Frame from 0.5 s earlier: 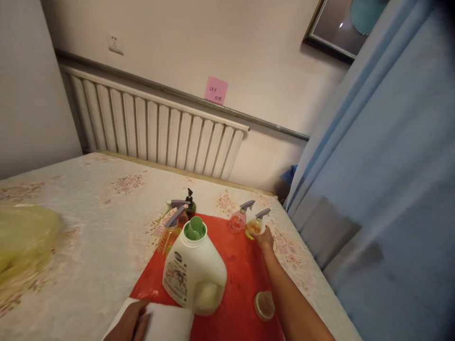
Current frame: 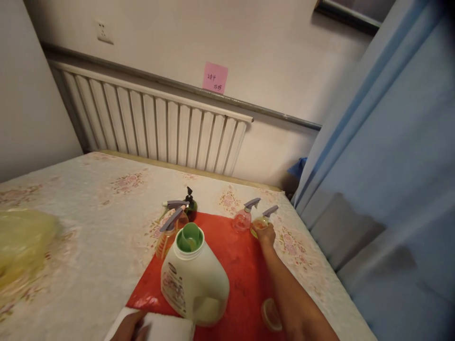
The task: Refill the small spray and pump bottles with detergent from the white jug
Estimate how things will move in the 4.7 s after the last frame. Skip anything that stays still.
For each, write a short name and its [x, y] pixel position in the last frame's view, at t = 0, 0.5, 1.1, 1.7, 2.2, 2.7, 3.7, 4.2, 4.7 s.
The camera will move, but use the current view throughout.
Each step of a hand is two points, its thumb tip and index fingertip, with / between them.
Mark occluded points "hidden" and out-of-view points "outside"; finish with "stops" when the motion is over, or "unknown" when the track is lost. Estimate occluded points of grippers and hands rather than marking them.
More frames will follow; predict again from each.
round yellow spray bottle: [259, 227] [287, 235] hidden hidden hidden hidden hidden hidden hidden
grey trigger spray head with pale collar: [269, 212] [304, 215] hidden hidden hidden hidden hidden hidden hidden
right hand: [259, 222]/[264, 224] [281, 224]/[290, 222] outside outside outside outside outside outside outside

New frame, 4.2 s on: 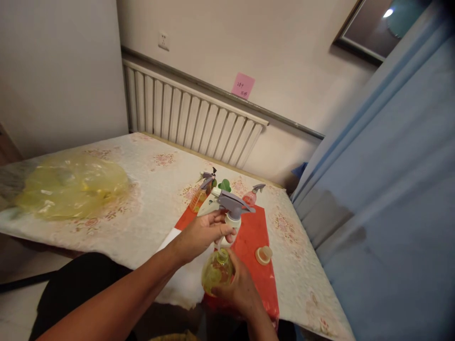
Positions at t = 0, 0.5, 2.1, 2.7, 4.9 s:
round yellow spray bottle: [218, 273] [218, 273] [239, 189] [241, 188] [235, 181]
grey trigger spray head with pale collar: [234, 206] [234, 206] [177, 205] stops
left hand: [235, 231]/[239, 227] [236, 235]/[238, 230] [177, 216]/[178, 209] stops
right hand: [214, 289]/[217, 252] [214, 290]/[217, 249] [245, 197]/[238, 180] [250, 194]/[240, 177] [243, 182]/[232, 171]

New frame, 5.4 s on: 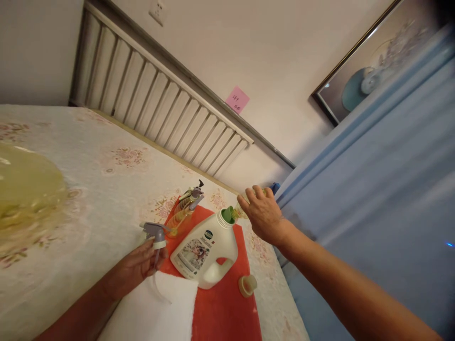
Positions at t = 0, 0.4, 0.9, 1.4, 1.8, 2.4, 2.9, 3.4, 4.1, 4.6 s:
round yellow spray bottle: [242, 212] [251, 230] [236, 305] [243, 318] [247, 329] [248, 330] [249, 328] [249, 330] [246, 327] [246, 328]
grey trigger spray head with pale collar: [156, 232] [153, 233] [216, 219] [245, 266] [242, 280] [247, 276] [247, 275] [246, 284] stops
left hand: [154, 250]/[156, 240] [159, 246]/[159, 247] [227, 240]/[219, 237] [253, 287]/[246, 271] [252, 303]/[247, 285] [253, 301]/[252, 286] [262, 297]/[255, 289] [257, 305]/[252, 300] [250, 296]/[247, 283] [256, 303]/[249, 288]
right hand: [251, 212]/[239, 199] [253, 238]/[249, 215] [235, 307]/[234, 279] [233, 331]/[234, 285] outside/[239, 286] outside/[238, 286] outside/[238, 282] outside/[237, 293] [236, 340]/[236, 290] outside/[236, 286]

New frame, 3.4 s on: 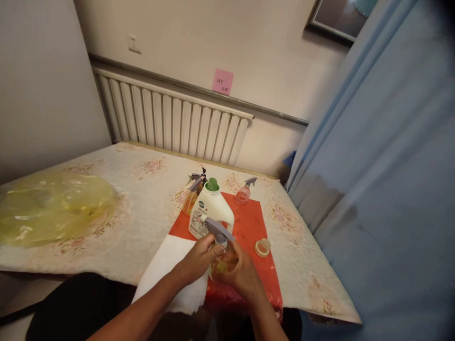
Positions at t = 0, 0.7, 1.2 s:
left hand: [225, 243]/[228, 243] [223, 239]/[226, 232] [226, 243]/[228, 236]

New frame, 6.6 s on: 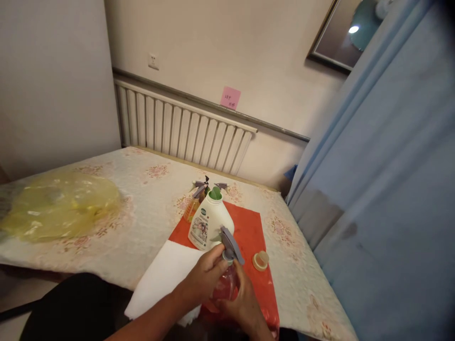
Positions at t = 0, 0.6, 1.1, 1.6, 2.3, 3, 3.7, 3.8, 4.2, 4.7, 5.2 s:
round pink spray bottle: [223, 283] [223, 287] [222, 282] [221, 283] [238, 247] [236, 200] [233, 197] [233, 197] [232, 195] [232, 194] [229, 191]
grey trigger spray head with green collar: [230, 246] [230, 246] [223, 216] [212, 205] [174, 212] [178, 225] stops
left hand: [231, 260]/[235, 255] [231, 264]/[237, 253] [228, 231]/[231, 223] [221, 221]/[224, 213] [176, 217]/[181, 212] [178, 232]/[181, 226] [176, 230]/[179, 223] [176, 230]/[180, 223] [175, 230]/[180, 220] [175, 229]/[180, 222] [175, 230]/[180, 224]
right hand: [216, 300]/[221, 261] [218, 304]/[221, 263] [217, 300]/[225, 255] [216, 300]/[224, 256] [233, 257]/[238, 229] [243, 208]/[236, 188] [242, 204]/[233, 186] [242, 203]/[233, 186] [243, 201]/[231, 184] [242, 198]/[230, 183] [240, 195]/[227, 182]

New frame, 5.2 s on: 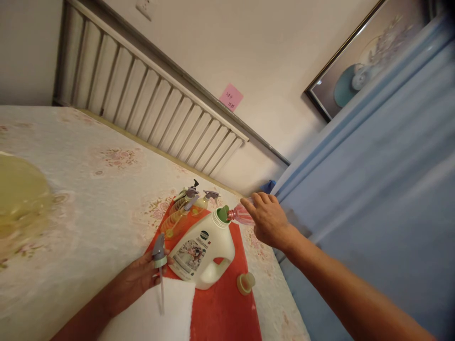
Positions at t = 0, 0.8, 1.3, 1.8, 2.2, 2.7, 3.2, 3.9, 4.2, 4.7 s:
round pink spray bottle: [243, 214] [241, 211] [241, 212] [250, 249] [224, 314] [227, 334] outside outside outside outside
grey trigger spray head with green collar: [159, 251] [159, 251] [160, 253] [159, 257] [197, 238] [218, 249] [215, 253] [230, 290] [232, 294] [225, 291]
left hand: [160, 260]/[167, 250] [159, 261]/[166, 248] [159, 263]/[167, 252] [164, 270]/[168, 258] [203, 252]/[203, 235] [224, 263]/[222, 246] [224, 270]/[220, 249] [240, 310]/[238, 288] [240, 318]/[241, 295] [236, 317]/[232, 287]
right hand: [259, 221]/[242, 202] [251, 214]/[238, 198] [251, 217]/[238, 200] [251, 261]/[247, 228] [227, 330]/[227, 282] outside/[228, 297] outside/[230, 310] outside/[228, 295] outside/[226, 296] outside/[221, 296]

